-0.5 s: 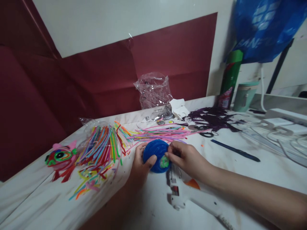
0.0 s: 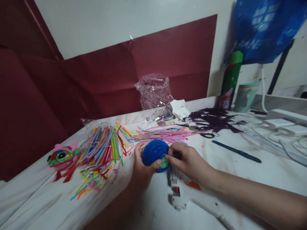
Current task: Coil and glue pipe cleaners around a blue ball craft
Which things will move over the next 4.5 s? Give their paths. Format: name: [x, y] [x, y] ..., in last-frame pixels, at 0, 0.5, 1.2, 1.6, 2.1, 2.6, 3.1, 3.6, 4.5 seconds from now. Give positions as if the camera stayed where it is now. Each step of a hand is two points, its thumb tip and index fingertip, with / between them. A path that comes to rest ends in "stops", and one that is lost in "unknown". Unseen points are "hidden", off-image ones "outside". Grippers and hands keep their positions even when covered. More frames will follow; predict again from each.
blue pipe cleaner ball: [156, 155] [156, 156] [156, 157] [155, 157] [156, 157] [149, 152] [155, 155] [159, 156] [160, 158]
left hand: [160, 159]/[144, 144] [160, 159]/[146, 146] [160, 159]/[146, 147] [158, 158]/[146, 147] [158, 157]/[146, 146] [146, 148]/[141, 144] [150, 150]/[145, 145] [140, 146]/[151, 144] [160, 163]/[147, 149]
right hand: [168, 156]/[172, 159] [167, 157]/[171, 160] [169, 158]/[170, 159] [169, 157]/[170, 162] [169, 154]/[169, 157] [178, 143]/[175, 140] [168, 158]/[163, 143] [168, 161]/[164, 142] [164, 172]/[164, 138]

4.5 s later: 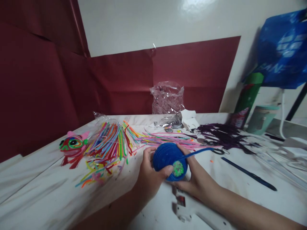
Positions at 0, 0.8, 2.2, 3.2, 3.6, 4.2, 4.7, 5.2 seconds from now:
blue pipe cleaner ball: [170, 162] [170, 158] [175, 150] [172, 159] [171, 162] [172, 165] [171, 168] [165, 161]
left hand: [171, 166]/[157, 151] [172, 167]/[158, 148] [149, 150]/[148, 155] [170, 165]/[159, 149] [168, 164]/[158, 151] [172, 174]/[163, 151] [172, 176]/[163, 152] [162, 162]/[158, 148]
right hand: [171, 177]/[177, 143] [172, 174]/[176, 143] [178, 158]/[179, 143] [173, 174]/[177, 145] [173, 177]/[177, 147] [172, 178]/[173, 151] [173, 181]/[174, 151] [177, 168]/[176, 147]

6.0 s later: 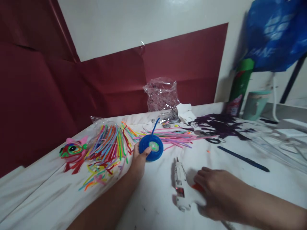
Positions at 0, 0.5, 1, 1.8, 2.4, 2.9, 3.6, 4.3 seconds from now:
blue pipe cleaner ball: [151, 148] [149, 148] [156, 152] [160, 154] stops
white hot glue gun: [187, 192] [194, 169] [202, 171] [200, 174] stops
left hand: [149, 148]/[143, 141] [147, 146]/[141, 140] [155, 155]/[149, 141] [163, 159]/[154, 142] [160, 159]/[152, 142] [162, 160]/[153, 143] stops
right hand: [205, 206]/[201, 193] [199, 178]/[198, 181] [200, 182]/[194, 177] [199, 182]/[197, 183] [200, 182]/[203, 187] [198, 184]/[197, 185] stops

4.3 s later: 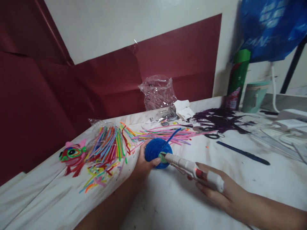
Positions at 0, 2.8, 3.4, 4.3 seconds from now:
right hand: [194, 183]/[191, 183] [195, 183]/[194, 181] [194, 183]/[192, 181] [197, 186]/[189, 175]

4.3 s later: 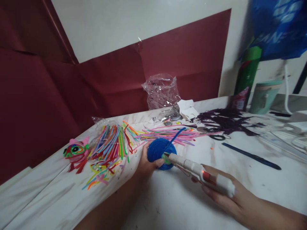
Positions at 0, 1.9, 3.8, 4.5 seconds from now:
left hand: [164, 160]/[154, 143] [160, 159]/[151, 140] [157, 156]/[149, 139] [162, 159]/[153, 142]
right hand: [201, 188]/[193, 176] [203, 182]/[202, 188] stops

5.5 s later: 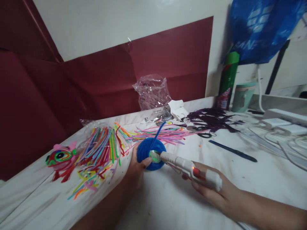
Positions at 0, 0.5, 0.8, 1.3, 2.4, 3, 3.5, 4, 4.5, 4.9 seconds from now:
right hand: [190, 182]/[185, 181] [191, 181]/[191, 186] [192, 181]/[189, 186] [191, 180]/[187, 186] [192, 184]/[194, 191] [193, 181]/[187, 183] stops

